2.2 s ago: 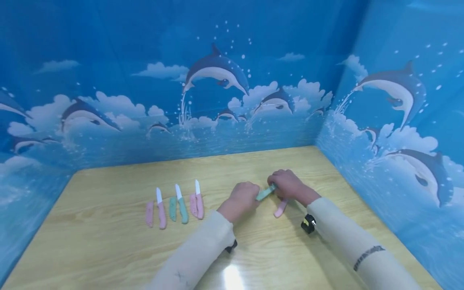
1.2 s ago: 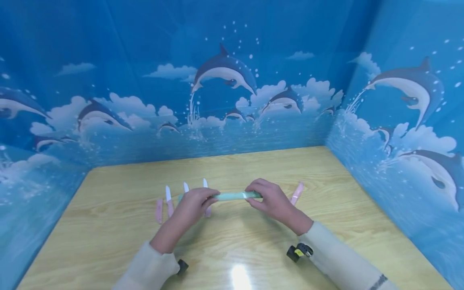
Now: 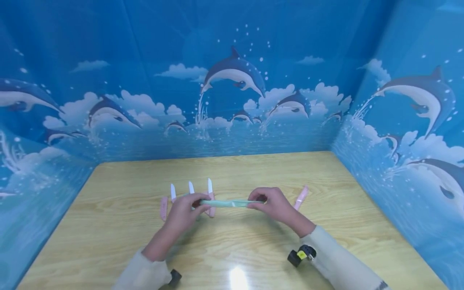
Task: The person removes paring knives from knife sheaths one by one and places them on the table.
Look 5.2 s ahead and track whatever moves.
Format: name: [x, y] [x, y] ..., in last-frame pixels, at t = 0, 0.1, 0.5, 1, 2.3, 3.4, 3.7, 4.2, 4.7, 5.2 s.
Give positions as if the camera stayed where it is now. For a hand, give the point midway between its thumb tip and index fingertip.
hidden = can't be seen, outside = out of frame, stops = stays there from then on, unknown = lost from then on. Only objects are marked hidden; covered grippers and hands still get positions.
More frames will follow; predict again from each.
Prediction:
green paring knife: [225, 204] [223, 204] [230, 201] [236, 215] [233, 223] [226, 214] [225, 210] [229, 206] stops
green knife sheath: [247, 203] [246, 202] [245, 187] [234, 192] [231, 197] [222, 188] [209, 194] [206, 207] [209, 209] [213, 211]
left hand: [209, 205] [208, 204] [217, 216] [238, 235] [235, 210] [226, 200] [220, 199] [217, 206] [218, 207] [212, 208]
right hand: [246, 204] [247, 201] [249, 181] [234, 181] [231, 187] [223, 227] [230, 221] [241, 203] [245, 195] [245, 200]

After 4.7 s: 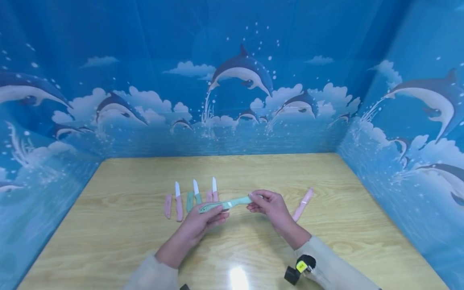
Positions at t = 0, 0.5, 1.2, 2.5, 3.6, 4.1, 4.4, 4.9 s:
left hand: [223, 206] [217, 207] [215, 211] [215, 207] [217, 211] [215, 212] stops
right hand: [250, 195] [250, 200] [244, 207] [239, 204] [244, 207] stops

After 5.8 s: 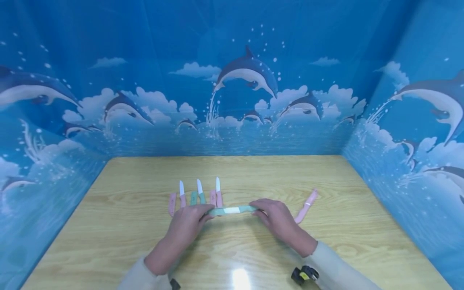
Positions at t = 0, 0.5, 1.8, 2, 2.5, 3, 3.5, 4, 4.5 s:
green paring knife: [239, 209] [242, 209] [249, 209] [250, 208] [256, 205] [251, 208] [250, 206] [243, 190] [237, 191]
green knife sheath: [216, 212] [216, 212] [215, 220] [215, 220] [216, 220] [219, 219] [221, 217] [227, 196] [229, 196]
left hand: [213, 212] [213, 213] [215, 222] [215, 221] [217, 218] [219, 218] [220, 213] [224, 197] [225, 194]
right hand: [250, 210] [253, 210] [260, 212] [260, 212] [256, 216] [249, 220] [249, 217] [243, 199] [238, 196]

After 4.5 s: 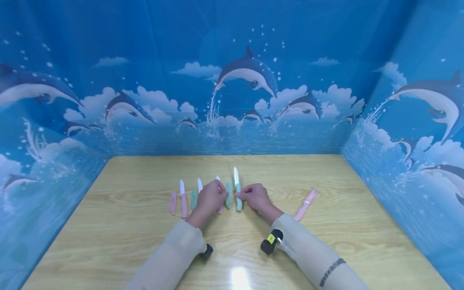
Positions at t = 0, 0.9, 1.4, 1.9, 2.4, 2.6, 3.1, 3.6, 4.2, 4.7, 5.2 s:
pink paring knife: [307, 205] [307, 205] [307, 205] [307, 205] [301, 208] [302, 209] [304, 208] [299, 209] [277, 193] [259, 196] [249, 197]
pink knife sheath: [312, 196] [312, 196] [312, 196] [312, 196] [307, 201] [308, 202] [307, 201] [306, 203] [287, 196] [269, 201] [262, 202]
left hand: [225, 193] [226, 196] [233, 191] [263, 192] [293, 212] [299, 220] [295, 220] [283, 216] [250, 198] [225, 204] [215, 202]
right hand: [238, 195] [236, 196] [244, 189] [278, 184] [308, 197] [307, 199] [306, 200] [304, 201] [279, 198] [264, 205] [259, 204]

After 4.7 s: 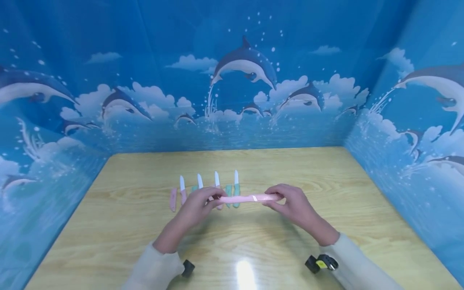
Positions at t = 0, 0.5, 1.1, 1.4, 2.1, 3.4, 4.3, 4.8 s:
pink paring knife: [245, 199] [236, 200] [244, 208] [248, 216] [243, 220] [230, 210] [239, 209] [238, 209]
pink knife sheath: [268, 197] [261, 199] [259, 187] [245, 190] [242, 192] [228, 183] [222, 211] [223, 210]
left hand: [224, 201] [214, 199] [234, 220] [249, 237] [245, 210] [234, 198] [221, 211] [222, 205]
right hand: [263, 201] [258, 200] [260, 183] [245, 185] [241, 187] [229, 221] [254, 204] [253, 203]

